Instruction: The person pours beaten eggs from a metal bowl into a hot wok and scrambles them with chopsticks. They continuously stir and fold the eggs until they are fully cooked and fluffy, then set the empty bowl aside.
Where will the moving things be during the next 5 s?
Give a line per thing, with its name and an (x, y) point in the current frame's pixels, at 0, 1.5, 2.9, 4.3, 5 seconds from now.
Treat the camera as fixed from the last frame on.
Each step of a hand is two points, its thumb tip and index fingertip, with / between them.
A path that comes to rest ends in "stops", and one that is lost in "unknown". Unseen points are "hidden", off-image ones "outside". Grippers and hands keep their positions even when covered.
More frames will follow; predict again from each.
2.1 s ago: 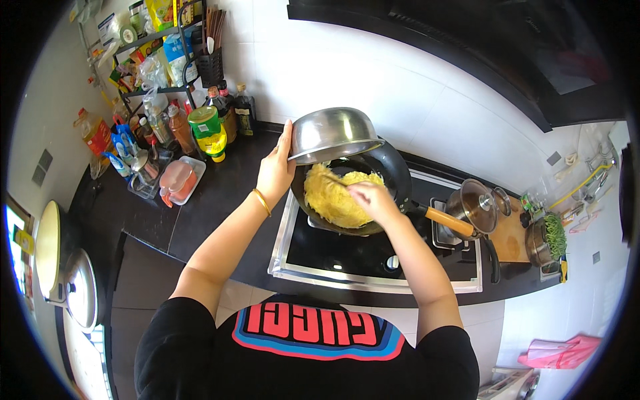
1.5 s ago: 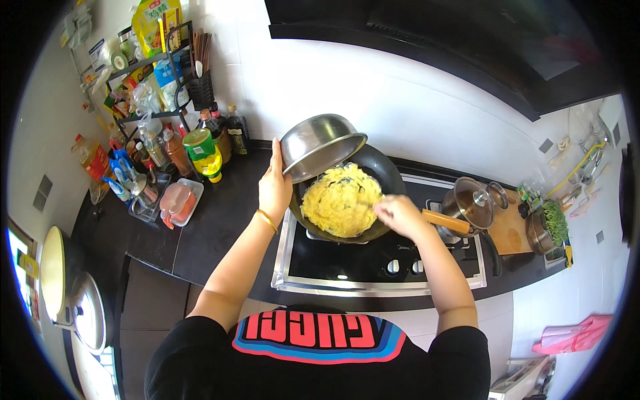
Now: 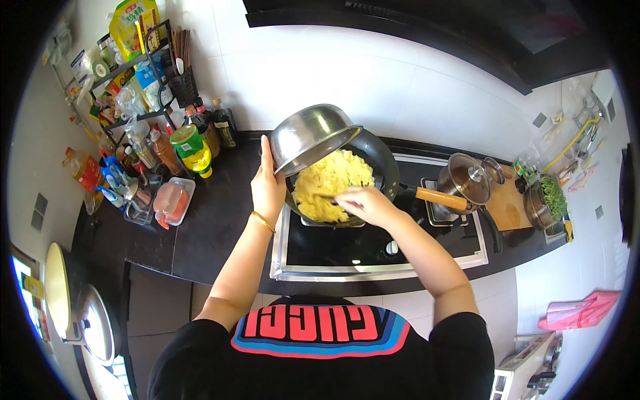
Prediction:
stainless steel bowl: (313, 139) (311, 137) (316, 138) (277, 140) (280, 140)
pair of brown chopsticks: (338, 199) (351, 165) (382, 196) (349, 202) (357, 167)
left hand: (275, 172)/(261, 136) (274, 168)/(258, 133) (278, 164)/(269, 128) (255, 172)/(238, 149) (257, 176)/(242, 151)
right hand: (345, 204)/(343, 201) (355, 176)/(353, 174) (378, 192)/(379, 191) (350, 204)/(350, 202) (360, 176)/(360, 175)

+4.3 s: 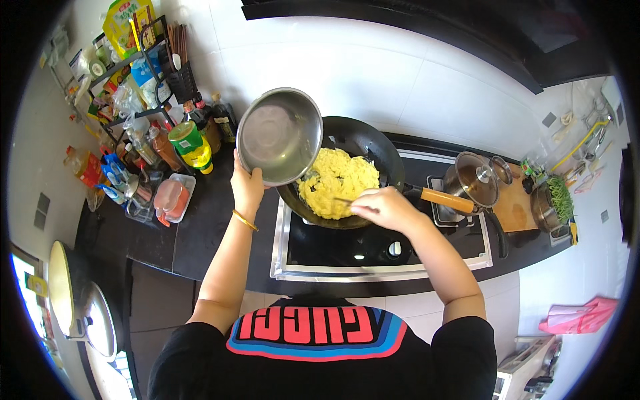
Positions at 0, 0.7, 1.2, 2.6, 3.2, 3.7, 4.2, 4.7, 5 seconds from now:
stainless steel bowl: (280, 136) (282, 136) (280, 137) (296, 136) (294, 138) (285, 137) (278, 140) (283, 143) (290, 141)
pair of brown chopsticks: (353, 203) (363, 166) (376, 183) (380, 156) (374, 163) (382, 173) (381, 181) (377, 203) (359, 202)
left hand: (256, 169)/(239, 145) (258, 173)/(244, 147) (257, 174)/(237, 151) (263, 169)/(243, 137) (260, 173)/(240, 141) (253, 174)/(232, 142) (247, 178)/(225, 147) (250, 182)/(230, 150) (255, 177)/(237, 144)
right hand: (354, 205)/(354, 203) (366, 175)/(366, 174) (373, 188)/(373, 187) (385, 161)/(385, 159) (375, 167)/(374, 167) (384, 173)/(382, 172) (383, 177)/(381, 178) (381, 202)/(379, 200) (363, 207)/(362, 202)

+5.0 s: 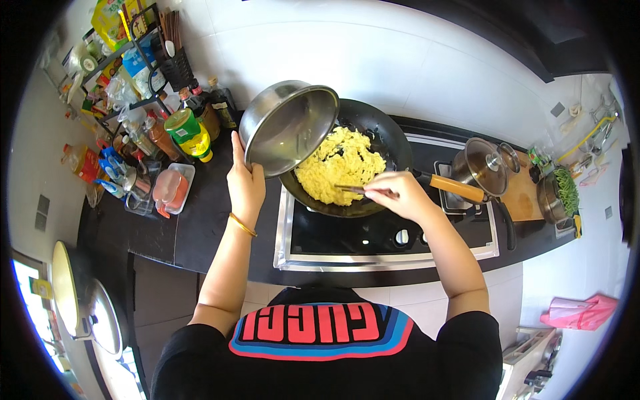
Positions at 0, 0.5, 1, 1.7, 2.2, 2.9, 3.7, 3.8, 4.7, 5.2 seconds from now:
stainless steel bowl: (289, 127) (314, 125) (317, 110) (317, 121) (314, 119) (335, 113) (352, 116) (352, 118) (325, 114) (293, 120)
pair of brown chopsticks: (364, 190) (365, 189) (404, 168) (343, 148) (378, 145) (365, 162) (400, 159) (397, 162) (379, 195) (360, 192)
left hand: (253, 166)/(232, 132) (265, 153)/(258, 117) (278, 128)/(279, 87) (303, 135)/(295, 99) (288, 127)/(279, 106) (296, 132)/(287, 94) (301, 136)/(316, 94) (302, 137)/(317, 97) (280, 134)/(288, 93) (255, 156)/(241, 113)
right hand: (369, 196)/(367, 191) (365, 199)/(365, 198) (410, 159)/(409, 163) (349, 144)/(349, 145) (396, 147)/(393, 147) (381, 164)/(375, 162) (403, 161)/(404, 155) (403, 165)/(403, 159) (390, 193)/(388, 191) (360, 197)/(360, 196)

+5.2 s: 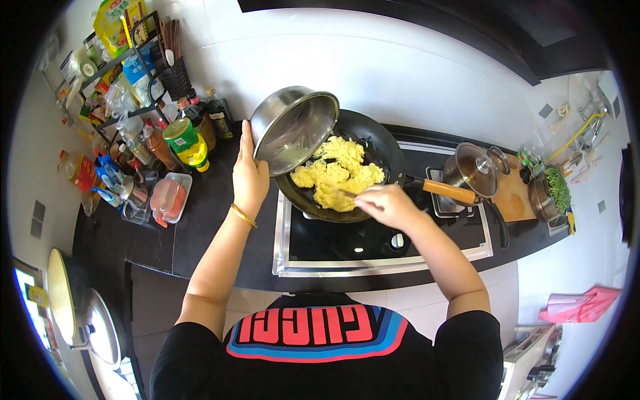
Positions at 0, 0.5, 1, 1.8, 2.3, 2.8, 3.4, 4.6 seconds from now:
stainless steel bowl: (294, 129) (298, 131) (295, 135) (281, 140) (282, 140) (285, 135) (309, 132) (320, 136)
pair of brown chopsticks: (358, 198) (338, 185) (334, 176) (367, 196) (363, 195) (344, 197) (403, 162) (376, 176)
yellow scrambled eggs: (337, 174) (336, 175) (338, 177) (337, 175) (339, 172) (343, 174) (347, 182) (347, 182)
left hand: (256, 163)/(244, 121) (264, 164)/(246, 124) (263, 172)/(243, 133) (255, 179)/(230, 144) (257, 177)/(232, 144) (255, 167)/(236, 131) (267, 153)/(259, 114) (280, 162)/(274, 120)
right hand: (358, 203)/(358, 201) (344, 193)/(342, 190) (341, 188)/(338, 183) (373, 202)/(373, 202) (369, 202)/(368, 202) (347, 206)/(345, 204) (427, 157)/(419, 157) (389, 188)/(389, 186)

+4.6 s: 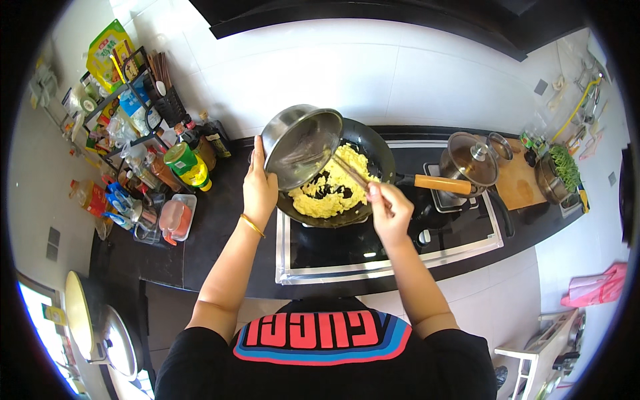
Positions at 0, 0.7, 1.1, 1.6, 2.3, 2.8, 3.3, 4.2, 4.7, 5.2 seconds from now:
stainless steel bowl: (301, 146) (308, 132) (312, 136) (309, 139) (309, 126) (307, 134) (318, 131) (319, 132) (309, 132) (300, 130)
pair of brown chopsticks: (358, 178) (383, 172) (348, 159) (373, 148) (347, 175) (349, 178) (367, 170) (342, 177) (369, 169) (389, 161)
left hand: (266, 176)/(256, 137) (287, 154)/(287, 117) (296, 157)/(282, 125) (284, 152)/(284, 135) (282, 150)/(267, 126) (275, 149)/(264, 118) (277, 153)/(283, 110) (279, 158)/(276, 117) (270, 159)/(262, 119) (262, 156)/(248, 117)
right hand: (372, 188)/(372, 186) (389, 167)/(389, 172) (355, 152)/(353, 157) (384, 137)/(379, 141) (362, 184)/(361, 180) (363, 195)/(363, 190) (383, 176)/(380, 172) (351, 185)/(351, 185) (384, 180)/(382, 174) (423, 159)/(411, 159)

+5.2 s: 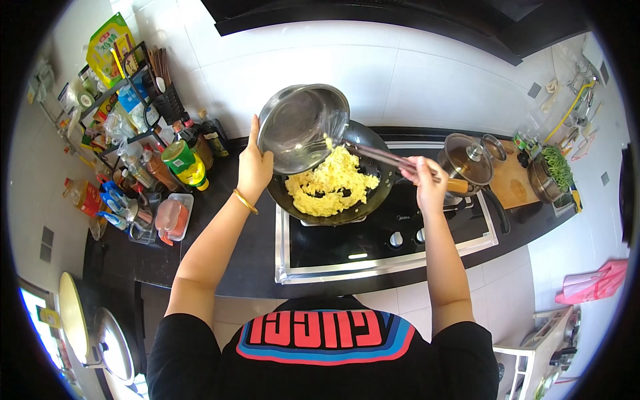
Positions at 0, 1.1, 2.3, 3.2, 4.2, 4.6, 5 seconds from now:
stainless steel bowl: (303, 129) (306, 129) (310, 134) (305, 133) (287, 143) (278, 142) (279, 143)
pair of brown chopsticks: (389, 160) (339, 184) (355, 178) (337, 183) (366, 180) (378, 185) (343, 166)
left hand: (264, 154)/(251, 115) (270, 161)/(253, 126) (273, 167)/(261, 127) (271, 165)/(258, 127) (260, 170)/(244, 143) (250, 174)/(232, 140) (249, 180)/(229, 145)
right hand: (422, 158)/(411, 158) (361, 193)/(358, 190) (371, 193)/(371, 190) (347, 185)/(351, 192) (377, 192)/(379, 192) (386, 183)/(388, 185) (342, 173)/(342, 171)

